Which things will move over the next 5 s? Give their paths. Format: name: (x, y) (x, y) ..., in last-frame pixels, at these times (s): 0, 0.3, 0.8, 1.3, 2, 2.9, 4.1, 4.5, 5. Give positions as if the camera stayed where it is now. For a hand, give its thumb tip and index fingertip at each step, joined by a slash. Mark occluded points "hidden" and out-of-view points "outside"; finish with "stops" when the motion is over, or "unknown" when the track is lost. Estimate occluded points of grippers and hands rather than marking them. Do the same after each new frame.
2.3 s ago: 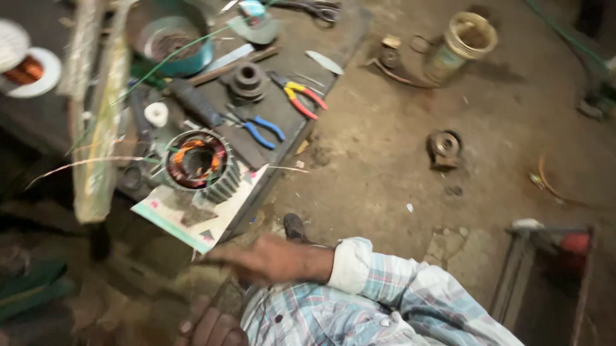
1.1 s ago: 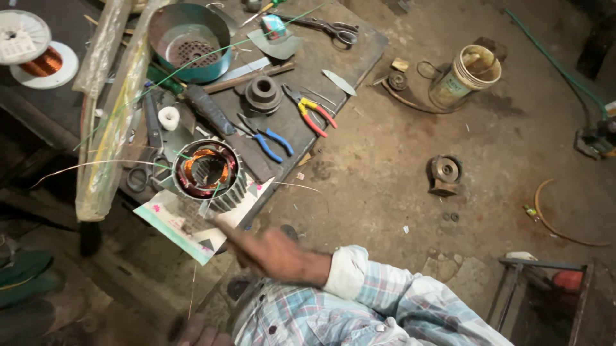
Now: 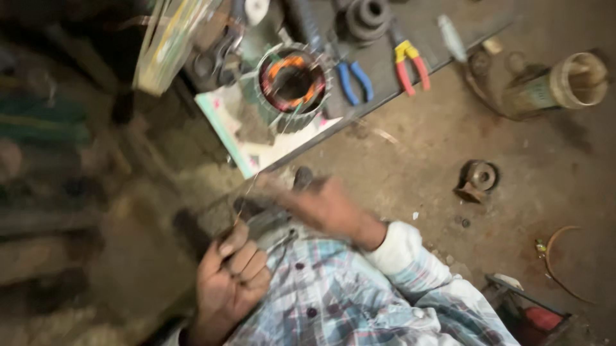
flat dark metal scraping blade: (269, 194) (290, 193) (306, 137) (315, 120) (273, 231) (299, 169) (292, 226) (282, 164) (288, 162)
thin copper lead wire of the stator: (248, 192) (248, 198) (268, 187) (269, 192) (273, 179) (268, 183) (280, 176) (270, 191) (277, 203)
left hand: (224, 234)/(225, 253) (227, 229)/(226, 252) (253, 249)/(251, 260) (256, 259)/(248, 233) (254, 249)/(245, 234) (240, 233)/(237, 246) (249, 249)/(250, 258) (262, 251)/(286, 241) (246, 242)/(247, 239)
right hand: (291, 208)/(264, 181) (290, 193)/(268, 165) (313, 160)/(291, 128) (326, 154)/(305, 130) (295, 228)/(280, 211) (290, 190)/(290, 181) (296, 235)/(279, 224) (297, 182)/(286, 165) (297, 177)/(287, 165)

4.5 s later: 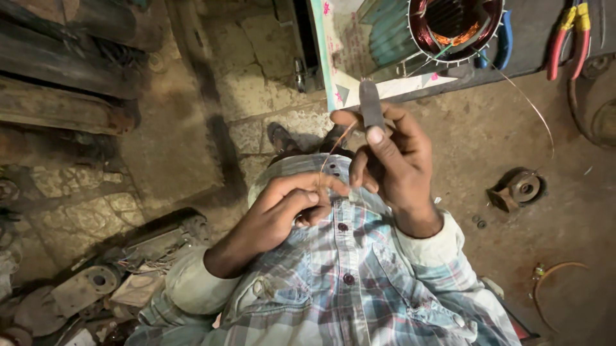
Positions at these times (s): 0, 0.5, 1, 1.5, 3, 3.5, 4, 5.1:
flat dark metal scraping blade: (372, 108) (379, 108) (359, 117) (338, 176) (438, 112) (436, 95) (422, 88) (372, 165)
thin copper lead wire of the stator: (345, 135) (349, 150) (322, 146) (326, 135) (377, 137) (378, 137) (369, 154) (365, 138)
left hand: (313, 195)/(341, 194) (301, 180)/(303, 178) (247, 167)/(251, 167) (274, 195)/(268, 199) (327, 164)/(323, 174) (324, 219)/(314, 241) (329, 220)/(320, 242) (320, 214)/(314, 234)
right hand: (381, 135)/(374, 110) (383, 130)/(375, 110) (367, 136)/(358, 119) (322, 182)/(325, 172) (441, 133)/(432, 113) (431, 111)/(449, 88) (402, 126)/(406, 111) (363, 169)/(367, 170)

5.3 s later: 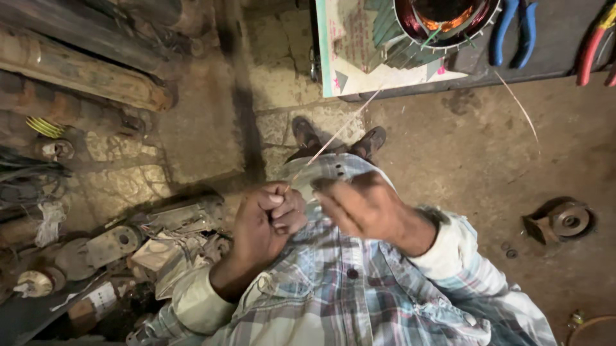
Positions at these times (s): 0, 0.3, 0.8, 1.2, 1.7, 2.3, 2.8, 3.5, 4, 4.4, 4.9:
flat dark metal scraping blade: (325, 188) (311, 196) (319, 178) (335, 103) (368, 107) (392, 78) (373, 104) (361, 105) (365, 99) (385, 72) (351, 72)
thin copper lead wire of the stator: (342, 128) (345, 125) (346, 124) (310, 133) (354, 138) (324, 146) (326, 133) (324, 118) (326, 110) (320, 113) (311, 118)
left hand: (278, 199)/(273, 212) (279, 199)/(272, 210) (278, 196)/(272, 211) (272, 190)/(272, 189) (307, 201)/(288, 215) (284, 188)/(267, 217) (277, 186)/(260, 213) (265, 186)/(276, 211) (292, 123)/(293, 105) (244, 96)/(255, 93) (245, 165)/(252, 154)
right hand: (336, 175)/(339, 173) (323, 182)/(325, 174) (313, 176)/(318, 175) (349, 118)/(351, 111) (375, 122)/(376, 124) (364, 114)/(361, 113) (376, 101)/(373, 93) (376, 114)/(367, 92) (382, 104)/(377, 88) (391, 83)/(389, 69) (369, 91)/(366, 75)

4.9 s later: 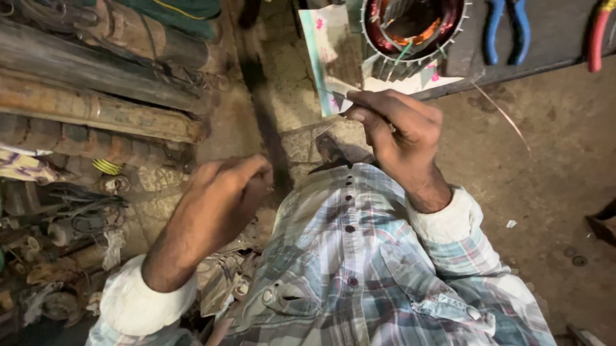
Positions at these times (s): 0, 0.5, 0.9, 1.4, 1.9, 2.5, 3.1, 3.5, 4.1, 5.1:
flat dark metal scraping blade: (343, 91) (338, 155) (324, 174) (305, 197) (322, 178) (314, 191) (304, 196) (381, 120) (310, 201) (345, 133)
thin copper lead wire of the stator: (313, 136) (318, 140) (317, 140) (334, 136) (322, 134) (325, 144) (337, 149) (330, 161) (327, 148) (299, 180)
left hand: (258, 185)/(263, 174) (264, 191)/(275, 198) (264, 193)/(276, 194) (272, 198)/(281, 193) (269, 198)/(268, 199) (267, 213)/(268, 195) (280, 225)/(284, 213) (271, 233)/(277, 233) (269, 231)/(261, 245) (257, 234)/(257, 242)
right hand: (362, 106)/(356, 93) (339, 153)/(340, 141) (320, 183)/(316, 175) (308, 194)/(308, 189) (318, 173)/(323, 181) (316, 191)/(321, 196) (315, 202)/(324, 197) (378, 138)/(382, 141) (314, 188)/(310, 180) (329, 178)/(337, 180)

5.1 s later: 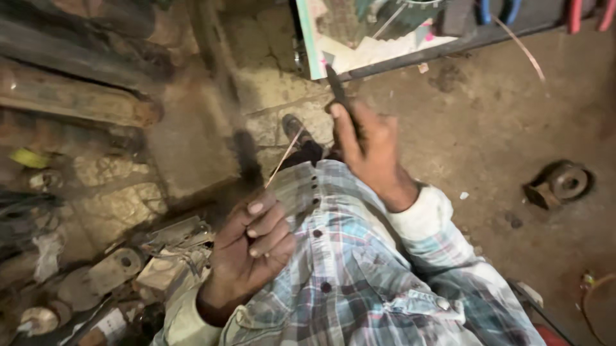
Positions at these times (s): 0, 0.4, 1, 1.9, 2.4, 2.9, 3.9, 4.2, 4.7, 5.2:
flat dark metal scraping blade: (339, 91) (401, 55) (282, 142) (449, 50) (386, 26) (313, 120) (388, 79) (344, 20) (428, 31) (405, 15)
thin copper lead wire of the stator: (294, 142) (306, 124) (294, 117) (322, 113) (308, 132) (299, 103) (312, 92) (310, 92) (310, 111) (325, 100)
left hand: (251, 204)/(252, 213) (236, 213)/(237, 220) (235, 207)/(240, 215) (271, 184)/(265, 187) (273, 183)/(267, 196) (263, 177)/(260, 189) (247, 174)/(287, 167) (233, 170)/(284, 154) (298, 163)/(267, 162) (301, 164)/(286, 150)
right hand: (323, 141)/(331, 143) (391, 83)/(413, 51) (303, 146)/(286, 117) (425, 88)/(442, 53) (368, 58)/(393, 12) (298, 125)/(296, 111) (374, 98)/(401, 67) (334, 62)/(356, 17) (423, 56)/(440, 7) (398, 46)/outside

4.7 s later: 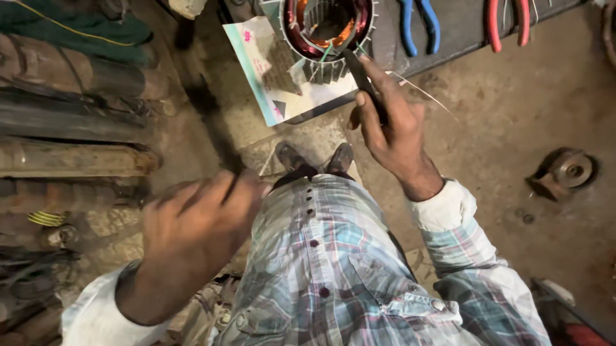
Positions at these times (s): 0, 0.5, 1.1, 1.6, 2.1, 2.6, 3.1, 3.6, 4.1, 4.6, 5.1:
flat dark metal scraping blade: (359, 75) (339, 66) (343, 71) (325, 88) (295, 123) (327, 91) (380, 74) (370, 57) (387, 127) (347, 90) (356, 108)
thin copper lead wire of the stator: (272, 152) (283, 142) (272, 139) (277, 127) (266, 147) (298, 130) (330, 112) (347, 128) (350, 117) (340, 129) (305, 130)
left hand: (268, 194)/(244, 197) (271, 194)/(258, 185) (259, 188)/(248, 180) (258, 183)/(240, 178) (233, 171)/(245, 158) (244, 146)/(231, 104) (327, 238)/(335, 218) (337, 227)/(322, 227) (339, 218)/(329, 220) (334, 230)/(328, 217) (255, 151)/(248, 124)
right hand: (361, 94)/(362, 58) (341, 87)/(329, 55) (350, 86)/(344, 48) (351, 94)/(327, 66) (321, 136)/(302, 110) (338, 104)/(323, 82) (397, 82)/(380, 64) (384, 64)/(389, 56) (386, 79)/(382, 82) (370, 99)/(358, 115) (373, 110)/(361, 116)

